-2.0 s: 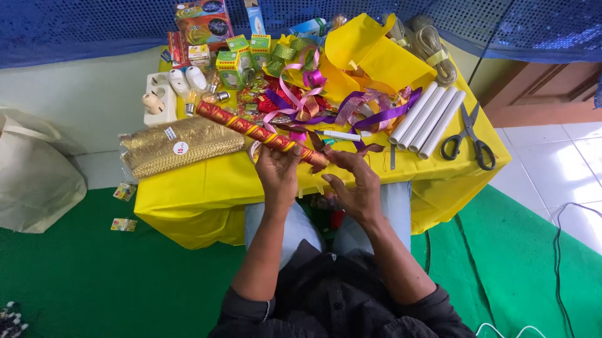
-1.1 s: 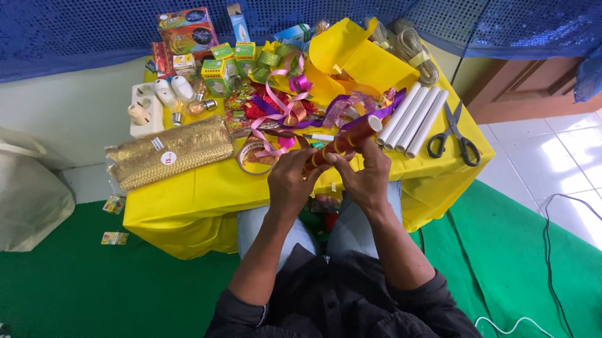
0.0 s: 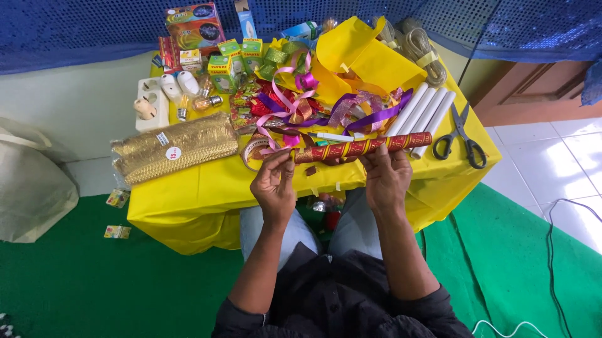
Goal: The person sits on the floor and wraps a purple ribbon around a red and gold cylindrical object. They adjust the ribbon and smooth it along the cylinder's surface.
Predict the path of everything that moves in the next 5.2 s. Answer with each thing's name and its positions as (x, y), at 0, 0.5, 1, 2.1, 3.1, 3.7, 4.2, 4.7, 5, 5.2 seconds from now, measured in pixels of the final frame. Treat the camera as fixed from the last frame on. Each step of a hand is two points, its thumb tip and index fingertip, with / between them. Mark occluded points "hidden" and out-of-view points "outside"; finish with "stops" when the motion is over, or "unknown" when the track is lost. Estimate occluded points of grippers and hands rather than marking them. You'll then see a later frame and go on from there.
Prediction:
red and gold wrapped tube: (361, 147) (354, 151) (360, 152) (358, 155) (340, 147) (317, 160) (295, 138) (311, 123) (299, 121) (263, 113)
left hand: (293, 164)/(288, 153) (288, 166)/(290, 161) (293, 171)/(295, 163) (290, 172)/(289, 164) (342, 183)/(340, 178) (313, 160)/(324, 150) (306, 156)/(302, 141) (327, 176)/(323, 156) (321, 167)/(316, 149) (291, 156)/(284, 140)
right hand: (384, 147)/(382, 142) (375, 151)/(374, 145) (382, 150)/(381, 144) (379, 154)/(377, 147) (337, 156)/(352, 143) (315, 183)/(321, 169) (337, 180)/(326, 165) (330, 183)/(330, 159) (335, 181)/(337, 155) (356, 166)/(354, 153)

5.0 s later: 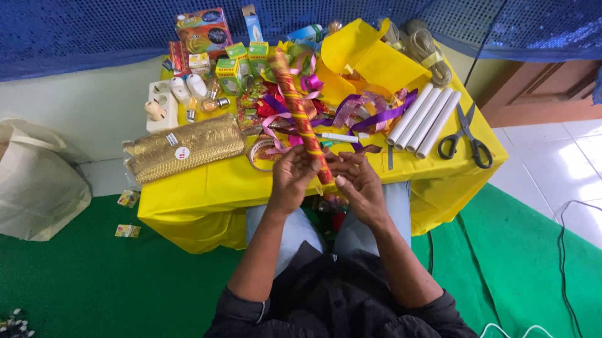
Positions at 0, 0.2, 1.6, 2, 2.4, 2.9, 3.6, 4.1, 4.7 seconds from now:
red and gold wrapped tube: (302, 119) (268, 111) (274, 120) (277, 122) (281, 122) (290, 124) (288, 123) (287, 124) (263, 135)
left hand: (324, 164)/(319, 147) (295, 153)/(288, 138) (301, 166)/(291, 147) (301, 165)/(293, 148) (301, 165)/(296, 148) (303, 167)/(301, 150) (305, 167)/(300, 147) (305, 169)/(296, 143) (303, 166)/(284, 139)
right hand: (338, 178)/(340, 153) (358, 164)/(357, 150) (367, 160)/(365, 151) (368, 159)/(365, 151) (368, 163)/(365, 156) (354, 172)/(350, 163) (351, 171)/(346, 162) (352, 169)/(346, 162) (316, 174)/(317, 158)

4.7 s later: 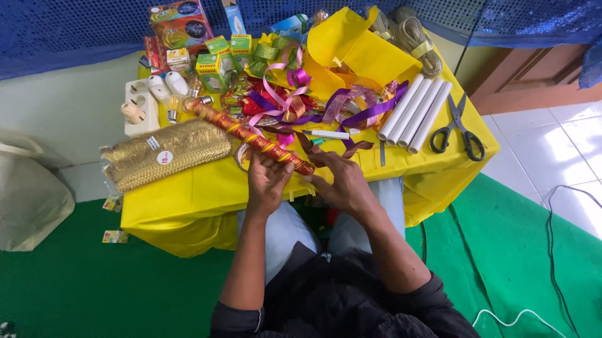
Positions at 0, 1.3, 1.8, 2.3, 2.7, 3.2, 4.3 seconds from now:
red and gold wrapped tube: (250, 137) (247, 165) (241, 162) (193, 166) (194, 169) (201, 174) (213, 168)
left hand: (294, 168)/(273, 141) (300, 180)/(285, 159) (279, 168)/(266, 153) (227, 158)/(214, 150) (238, 159)/(221, 154) (254, 160)/(233, 156) (266, 163)/(249, 161)
right hand: (308, 176)/(309, 159) (307, 173)/(309, 167) (373, 149)/(370, 143) (361, 163)/(358, 157) (359, 164)/(357, 156) (335, 156)/(332, 148) (303, 165)/(299, 157)

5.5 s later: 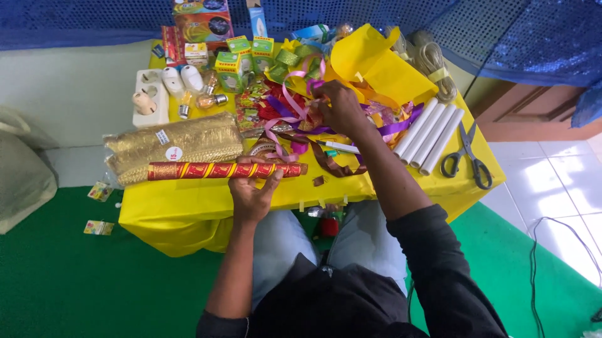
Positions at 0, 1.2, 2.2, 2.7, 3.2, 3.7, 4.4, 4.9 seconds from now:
red and gold wrapped tube: (227, 171) (227, 172) (227, 174) (231, 172) (281, 169) (282, 178) (277, 176) (234, 165)
curled magenta ribbon: (315, 87) (392, 143) (374, 150) (374, 156) (356, 168) (348, 171) (346, 167) (330, 99)
left hand: (283, 172)/(262, 163) (284, 172)/(262, 163) (280, 173)/(259, 165) (293, 166)/(274, 158) (335, 168)/(315, 151) (338, 174)/(320, 156) (330, 170)/(310, 157) (282, 164)/(267, 156)
right hand: (321, 103)/(313, 96) (407, 140)/(406, 132) (382, 154)/(385, 136) (384, 157)/(391, 136) (370, 165)/(369, 152) (359, 163)/(360, 155) (357, 164)/(359, 155) (332, 116)/(334, 98)

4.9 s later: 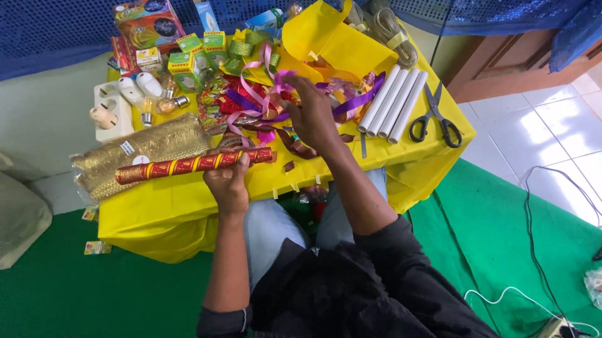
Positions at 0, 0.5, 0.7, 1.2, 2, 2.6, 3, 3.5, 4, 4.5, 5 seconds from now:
curled magenta ribbon: (281, 83) (270, 75) stops
long purple ribbon: (356, 102) (356, 102) (356, 102) (339, 106) (374, 89) (370, 80) (350, 104) (314, 114) (317, 103) stops
pink glitter ribbon: (337, 92) (337, 92) (337, 92) (337, 92) (337, 92) (314, 100) (339, 97) (315, 105) (328, 115) stops
left hand: (244, 155)/(229, 150) (245, 162)/(227, 158) (244, 161)/(226, 158) (252, 162)/(234, 157) (253, 164)/(235, 158) (254, 164)/(237, 159) (252, 165)/(239, 161) (256, 164)/(238, 159) (255, 163)/(236, 158) stops
right hand: (283, 99)/(281, 81) (340, 110)/(340, 99) (355, 111)/(356, 93) (342, 106)/(341, 102) (388, 93)/(378, 90) (325, 101)/(318, 93) (361, 80)/(358, 75) (321, 95)/(309, 88) (370, 82)/(361, 77) (377, 79)/(371, 77) (377, 71)/(369, 65)

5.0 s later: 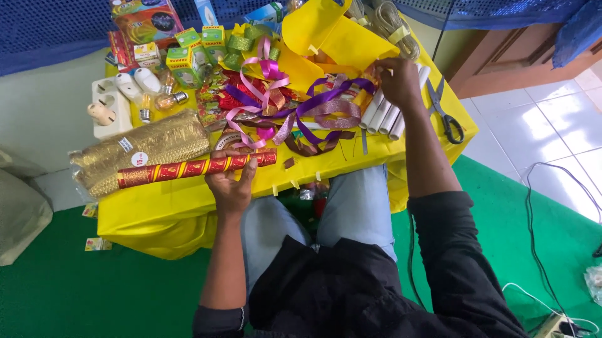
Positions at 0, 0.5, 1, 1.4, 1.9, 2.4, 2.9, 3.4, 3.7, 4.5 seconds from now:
short pink ribbon: (374, 70) (381, 48) (385, 49) (364, 57) (379, 49) (378, 57) (364, 74) hidden hidden hidden
orange ribbon: (344, 70) (360, 58) (357, 55) (345, 88) (340, 85) stops
short copper ribbon piece: (275, 99) (275, 99) (275, 99) (275, 99) (275, 99) (275, 99) (275, 99) (275, 99) (275, 99) (297, 101)
right hand: (380, 66)/(372, 60) (390, 37)/(378, 36) (395, 39)/(387, 39) (367, 46)/(363, 54) (402, 30)/(396, 36) (397, 39)/(398, 43) (330, 98)/(329, 90) (295, 116)/(288, 112) (274, 127)/(271, 117) (310, 100)/(302, 102)

